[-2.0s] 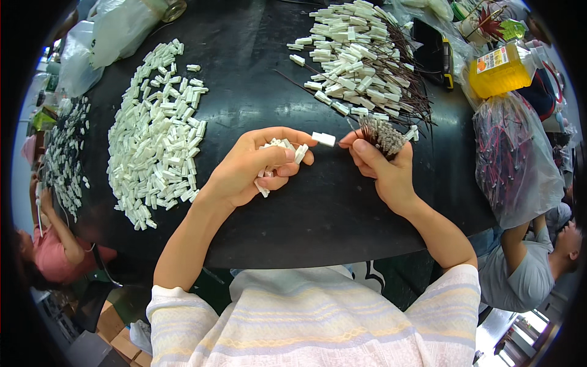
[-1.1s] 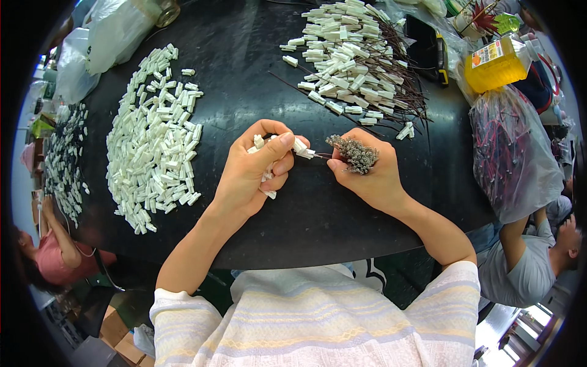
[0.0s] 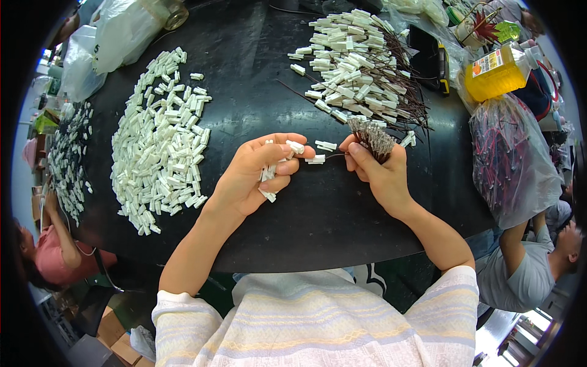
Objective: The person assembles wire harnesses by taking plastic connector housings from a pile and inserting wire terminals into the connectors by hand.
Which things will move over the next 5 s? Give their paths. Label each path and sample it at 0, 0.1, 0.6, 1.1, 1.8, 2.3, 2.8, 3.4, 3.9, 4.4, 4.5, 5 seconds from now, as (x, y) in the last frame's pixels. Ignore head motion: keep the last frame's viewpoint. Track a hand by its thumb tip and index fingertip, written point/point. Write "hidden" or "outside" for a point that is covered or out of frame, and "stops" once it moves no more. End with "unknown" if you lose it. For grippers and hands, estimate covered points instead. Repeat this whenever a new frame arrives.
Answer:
bundle of brown wires with metal terminals: (373, 140) (372, 143) (364, 151) (357, 158) (362, 153) (369, 144) (357, 150) (356, 150) (358, 146) (356, 146) (356, 145) (358, 150)
handful of white connector housings: (272, 165) (273, 166) (274, 156) (279, 157) (287, 161) (276, 163) (274, 163) (277, 165) (275, 157) stops
left hand: (287, 143)/(302, 140) (291, 145)/(304, 143) (299, 139)/(304, 147) (308, 144)/(309, 151) (319, 151)/(318, 155) (285, 133)/(305, 133) (292, 138)/(307, 136) (296, 145)/(313, 141) (302, 152)/(315, 143) (302, 157)/(309, 141) (303, 158)/(308, 147) (306, 162)/(308, 153)
right hand: (351, 147)/(345, 149) (348, 150)/(344, 148) (339, 166)/(344, 162) (333, 172)/(338, 169) (338, 165)/(341, 164) (344, 151)/(338, 149) (337, 159)/(342, 156) (336, 164)/(340, 160) (335, 160)/(338, 155) (335, 160)/(338, 154) (336, 157)/(338, 151) (337, 162)/(341, 159)

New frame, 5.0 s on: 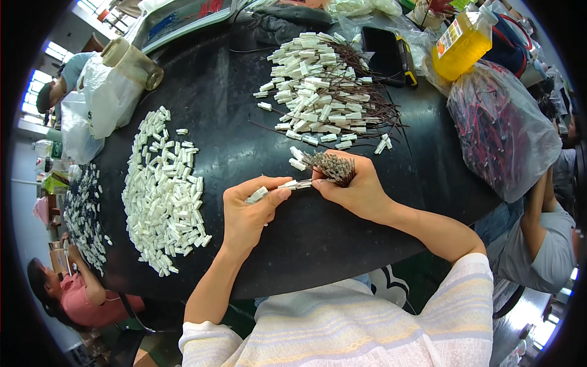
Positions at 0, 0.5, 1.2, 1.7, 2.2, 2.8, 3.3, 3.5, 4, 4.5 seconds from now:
bundle of brown wires with metal terminals: (334, 168) (332, 173) (344, 152) (336, 162) (340, 162) (339, 160) (337, 166) stops
handful of white connector housings: (258, 195) (262, 197) (261, 196) (255, 200) (257, 207) (256, 202) (257, 202) (252, 198) stops
white connector housing: hidden hidden hidden hidden hidden (260, 227) (272, 243) stops
left hand: (288, 191)/(290, 181) (291, 194)/(291, 186) (264, 171)/(288, 162) (256, 172)/(278, 167) (261, 175)/(274, 174) (254, 171)/(274, 174) (263, 179)/(279, 169) (252, 171)/(262, 162) (249, 168)/(261, 165) (248, 169)/(264, 171)
right hand: (317, 184)/(320, 180) (319, 190)/(322, 183) (326, 166)/(323, 164) (321, 174)/(317, 170) (321, 179)/(322, 170) (323, 174)/(321, 170) (321, 179)/(318, 175) stops

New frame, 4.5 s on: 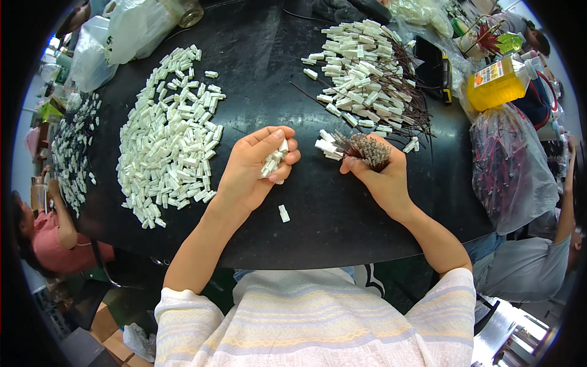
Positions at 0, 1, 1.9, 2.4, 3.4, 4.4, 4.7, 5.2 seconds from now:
handful of white connector housings: (273, 161) (274, 172) (288, 163) (278, 168) (278, 159) (272, 160) (270, 166) (275, 164)
left hand: (281, 129)/(295, 135) (293, 139)/(301, 142) (316, 159)/(315, 158) (290, 132)/(311, 136) (305, 161)/(309, 152) (285, 136)/(304, 127) (281, 133)/(299, 129) (291, 137)/(306, 137)
right hand: (350, 161)/(350, 154) (343, 166)/(345, 160) (342, 169)/(342, 162) (348, 157)/(345, 153) (339, 166)/(345, 161) (349, 153)/(345, 151) (347, 154)/(344, 154) (344, 157)/(345, 152)

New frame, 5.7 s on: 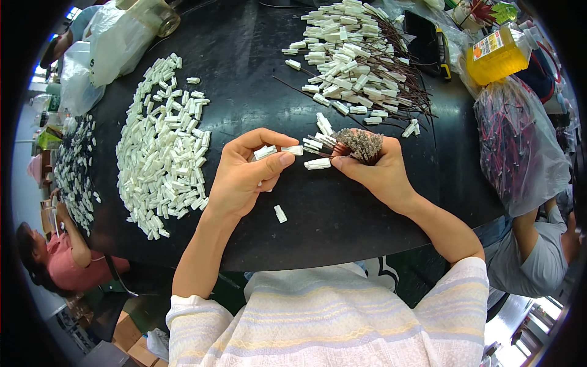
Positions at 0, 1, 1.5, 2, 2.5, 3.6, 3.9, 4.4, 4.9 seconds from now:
bundle of brown wires with metal terminals: (360, 145) (354, 151) (357, 144) (360, 138) (363, 138) (355, 146) (351, 155) (356, 144) (356, 148)
handful of white connector housings: (265, 153) (282, 167) (282, 160) (270, 171) (267, 173) (270, 170) (278, 169) (258, 176) (259, 170)
white connector housing: hidden hidden hidden hidden hidden hidden hidden (271, 190) (291, 200)
left hand: (291, 156)/(293, 143) (310, 172)/(314, 163) (309, 161)/(312, 151) (276, 137)/(301, 130) (278, 140)/(291, 134) (300, 163)/(307, 157) (308, 164)/(309, 162) (280, 152)/(298, 139) (272, 127)/(288, 125)
right hand: (336, 162)/(336, 152) (339, 170)/(341, 166) (335, 162)/(335, 156) (338, 151)/(337, 145) (337, 154)/(336, 149) (333, 160)/(333, 154) (334, 168)/(333, 162) (335, 153)/(334, 148) (334, 156)/(330, 153)

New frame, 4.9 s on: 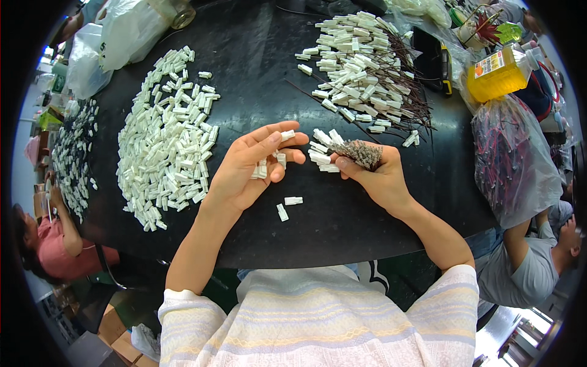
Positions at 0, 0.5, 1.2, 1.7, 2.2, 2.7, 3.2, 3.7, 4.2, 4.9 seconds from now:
bundle of brown wires with metal terminals: (360, 154) (358, 156) (350, 164) (356, 161) (355, 161) (358, 161) (394, 53) (367, 155) (321, 166) (335, 128)
handful of white connector housings: (264, 168) (266, 170) (274, 163) (279, 167) (281, 166) (285, 160) (252, 162) (237, 143) (247, 151) (262, 156)
left hand: (280, 127)/(295, 126) (283, 134)/(298, 140) (300, 151)/(308, 157) (308, 162)/(308, 164) (310, 160)/(310, 159) (312, 161)/(313, 158) (266, 130)/(278, 121) (235, 118)/(246, 99) (257, 134)/(262, 112) (269, 128)/(289, 116)
right hand: (338, 160)/(334, 157) (337, 166)/(333, 161) (333, 176)/(334, 172) (337, 170)/(338, 165) (337, 170)/(336, 160) (340, 165)/(338, 160) (392, 62)/(386, 45) (341, 165)/(340, 148) (315, 175)/(323, 158) (307, 143)/(312, 148)

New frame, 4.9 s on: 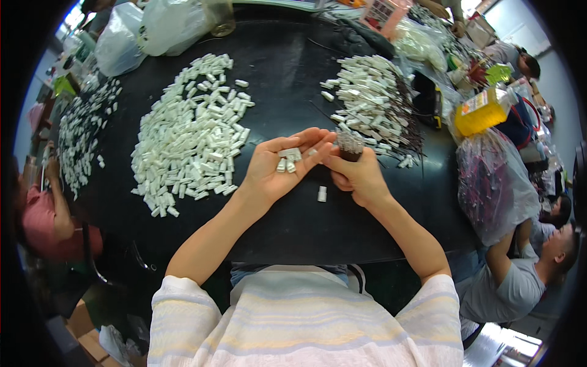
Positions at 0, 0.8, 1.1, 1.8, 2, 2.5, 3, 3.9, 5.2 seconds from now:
bundle of brown wires with metal terminals: (349, 146) (375, 161) (376, 167) (368, 169) (360, 176) (373, 160) (368, 164) (364, 168) (360, 175)
handful of white connector housings: (288, 161) (303, 167) (306, 172) (305, 175) (308, 172) (297, 175) (298, 171) (295, 168) (311, 177)
left hand: (298, 138)/(315, 131) (317, 155)/(327, 164) (326, 165)/(337, 161) (326, 170)/(324, 177) (328, 176)/(328, 180) (309, 153)/(326, 153) (309, 146)/(325, 157) (305, 140)/(315, 144) (328, 162)/(320, 167)
right hand: (326, 155)/(329, 160) (351, 169)/(353, 165) (350, 171)/(350, 168) (346, 180)/(349, 177) (343, 186)/(346, 182) (355, 165)/(353, 162) (348, 172)/(350, 171) (344, 177)/(346, 174) (343, 182)/(344, 179)

